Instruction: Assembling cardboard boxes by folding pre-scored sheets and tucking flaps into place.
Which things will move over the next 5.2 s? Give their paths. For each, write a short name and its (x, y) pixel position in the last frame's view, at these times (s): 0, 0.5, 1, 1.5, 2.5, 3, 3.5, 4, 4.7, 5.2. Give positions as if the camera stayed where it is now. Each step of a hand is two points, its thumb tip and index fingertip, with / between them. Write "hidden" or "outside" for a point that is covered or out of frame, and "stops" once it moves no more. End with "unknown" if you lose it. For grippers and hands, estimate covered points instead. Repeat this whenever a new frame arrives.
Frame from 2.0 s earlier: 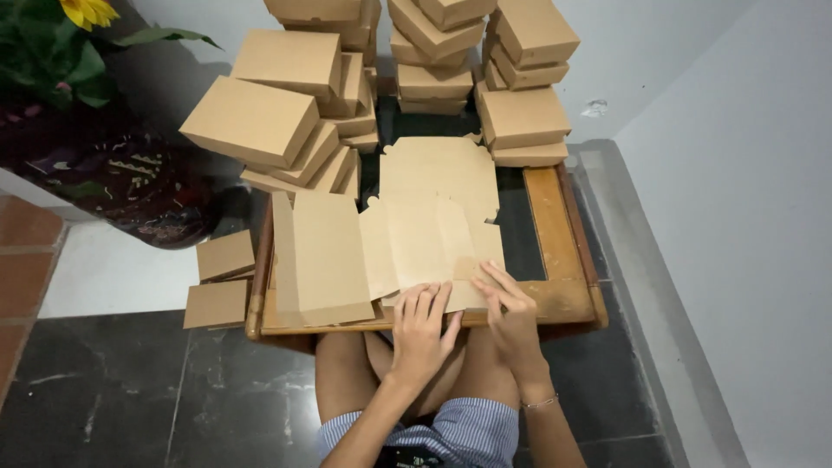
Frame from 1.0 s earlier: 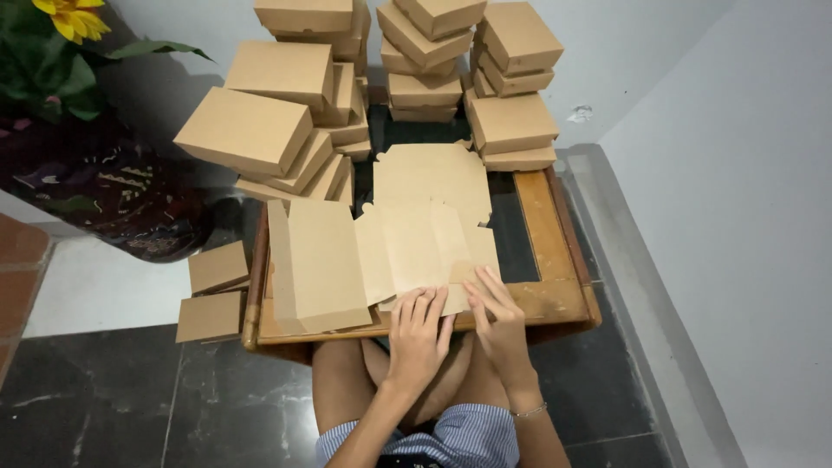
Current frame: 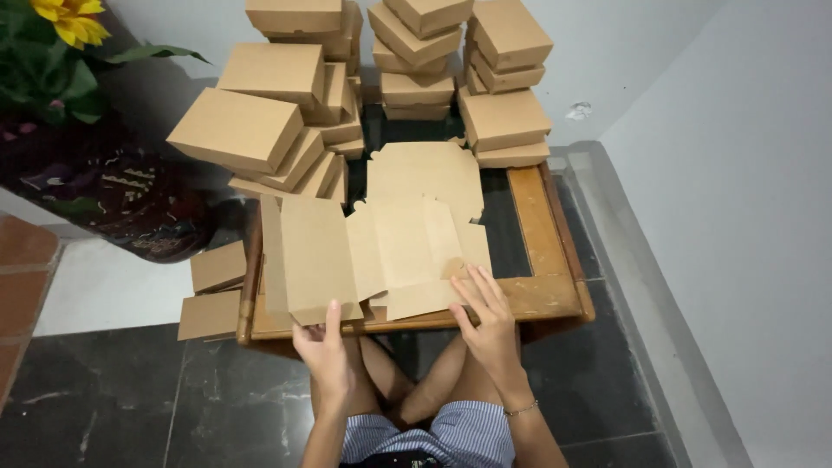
die-cut cardboard box sheet: (368, 255) (430, 264) (504, 236) (491, 239) (470, 241) stops
left hand: (333, 309)/(318, 296) (365, 237)/(363, 221) (506, 167)/(503, 114) (435, 314)/(434, 292) (415, 299)/(407, 278) (402, 276)/(400, 279) (401, 283)/(399, 281) (402, 278)/(399, 285) (399, 281)/(386, 256) (399, 283)/(391, 256)
right hand: (451, 307)/(453, 279) (527, 320)/(552, 291) (504, 324)/(499, 311) (464, 307)/(455, 291) (423, 289)/(418, 283) (412, 271)/(416, 276) (416, 282)/(420, 278) (414, 273)/(417, 276) (413, 277)/(424, 274) (420, 283)/(433, 265)

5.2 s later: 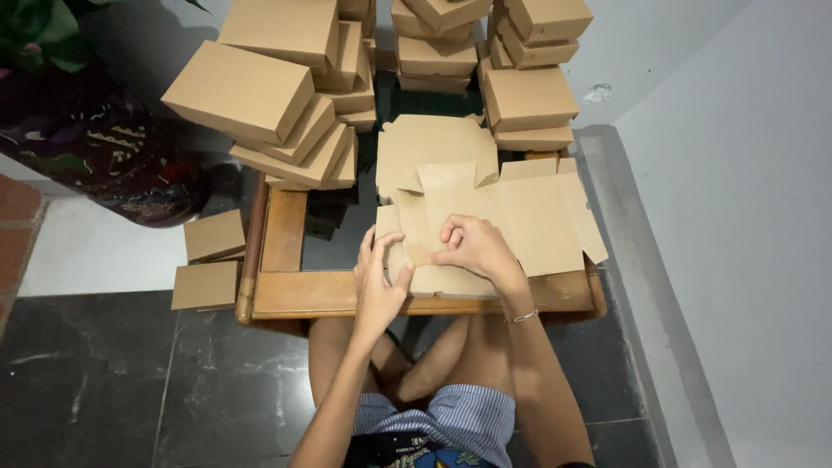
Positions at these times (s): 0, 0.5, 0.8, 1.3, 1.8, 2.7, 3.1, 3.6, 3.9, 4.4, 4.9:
left hand: (412, 265)/(406, 236) (402, 260)/(414, 245) (395, 260)/(413, 244) (397, 261)/(413, 246) (411, 263)/(410, 246) (406, 266)/(410, 247) (403, 266)/(410, 245) (421, 265)/(411, 244) (418, 266)/(414, 263) (408, 262)/(407, 258) (409, 261)/(407, 257)
right hand: (432, 266)/(447, 247) (422, 268)/(447, 244) (414, 274)/(443, 242) (403, 274)/(438, 241) (417, 268)/(439, 240) (432, 264)/(442, 242) (410, 269)/(442, 241) (434, 301)/(440, 260) (452, 308)/(460, 275) (456, 292)/(462, 265) (468, 284)/(455, 262)

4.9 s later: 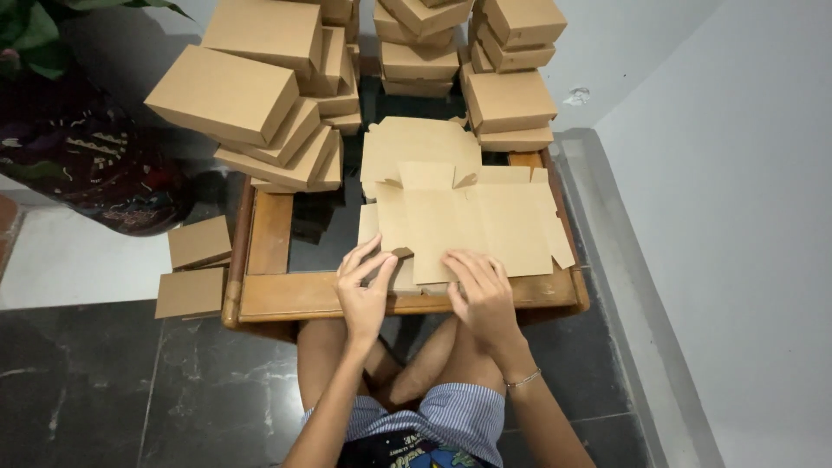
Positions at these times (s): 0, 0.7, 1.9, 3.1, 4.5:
die-cut cardboard box sheet: (468, 229) (467, 230) (453, 237) stops
left hand: (397, 258)/(394, 255) (400, 264)/(397, 260) (408, 292)/(376, 253) (380, 275)/(388, 273) (404, 248)/(399, 249)
right hand: (455, 279)/(441, 257) (468, 271)/(447, 256) (446, 277)/(426, 264) (420, 277)/(412, 266) (414, 257)/(416, 227)

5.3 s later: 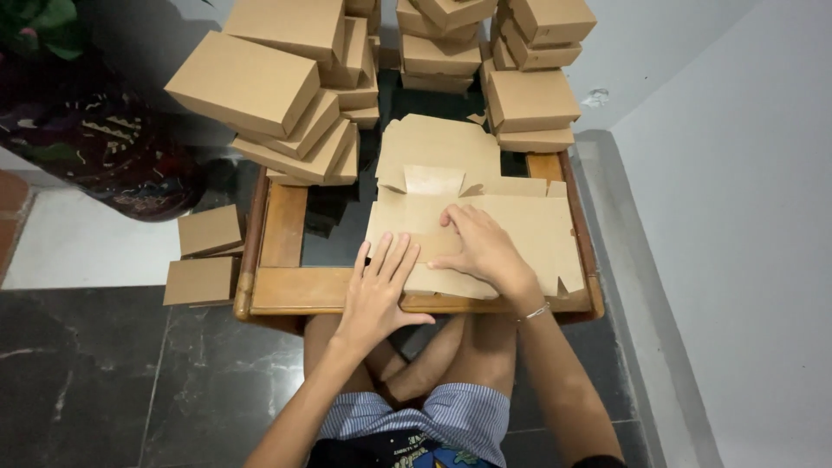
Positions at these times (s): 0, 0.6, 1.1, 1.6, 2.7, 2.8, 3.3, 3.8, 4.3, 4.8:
left hand: (433, 322)/(418, 245) (429, 312)/(413, 249) (429, 311)/(413, 250) (422, 310)/(415, 250) stops
right hand: (433, 269)/(443, 224) (428, 265)/(448, 226) (458, 265)/(470, 235) (416, 298)/(438, 258) (424, 284)/(452, 259) (423, 285)/(453, 259) (398, 287)/(415, 261) (419, 284)/(434, 264) (423, 285)/(433, 261) (423, 284)/(446, 267)

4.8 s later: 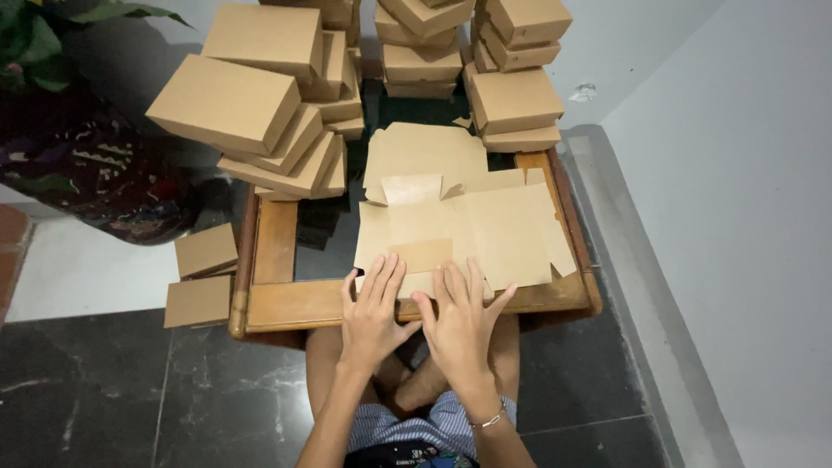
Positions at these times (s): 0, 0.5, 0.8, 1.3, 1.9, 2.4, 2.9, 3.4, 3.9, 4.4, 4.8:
die-cut cardboard box sheet: (459, 239) (465, 241) (459, 236) (442, 229) (421, 245) (422, 245) stops
left hand: (418, 314)/(404, 261) (436, 315)/(396, 255) (418, 279)/(373, 233) (402, 261)/(416, 267) (413, 312)/(409, 280) (420, 307)/(410, 279) (413, 278)/(414, 271) (420, 272)/(411, 273) (423, 272)/(425, 272) (427, 326)/(427, 267) (421, 319)/(428, 270)
right hand: (414, 293)/(436, 275) (428, 329)/(436, 292) (464, 327)/(472, 297) (449, 305)/(463, 275) (433, 298)/(425, 275) (429, 293)/(425, 279) (428, 273)/(433, 276) (427, 272)/(446, 256) (448, 280)/(465, 261) (448, 305)/(441, 275) (444, 308)/(437, 275)

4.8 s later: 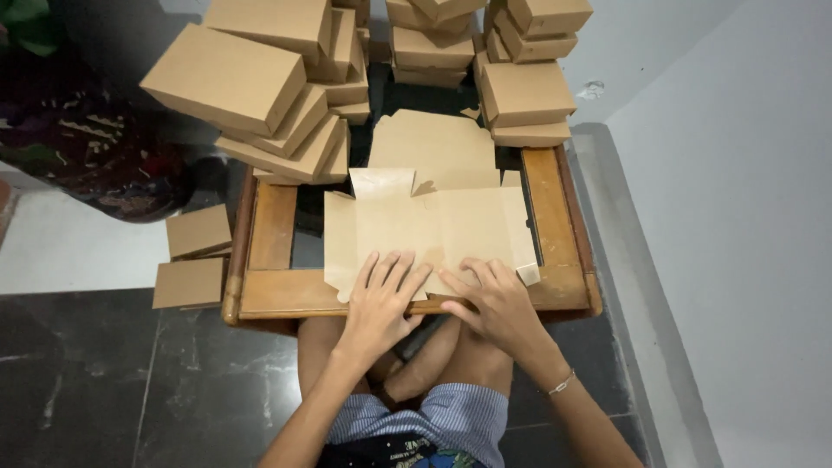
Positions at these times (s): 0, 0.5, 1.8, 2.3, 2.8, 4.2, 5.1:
die-cut cardboard box sheet: (428, 235) (426, 236) (425, 237) (427, 238) (426, 240) (402, 253) (399, 250)
left hand: (417, 316)/(428, 267) (420, 314)/(424, 254) (415, 315)/(422, 255) (417, 314)/(421, 251) (412, 318)/(421, 255) (426, 327)/(419, 281) (435, 290)/(430, 287)
right hand: (443, 306)/(437, 272) (419, 309)/(422, 277) (447, 311)/(438, 276) (425, 309)/(418, 271) (475, 314)/(463, 285) (461, 307)/(451, 279) (460, 287)/(459, 288)

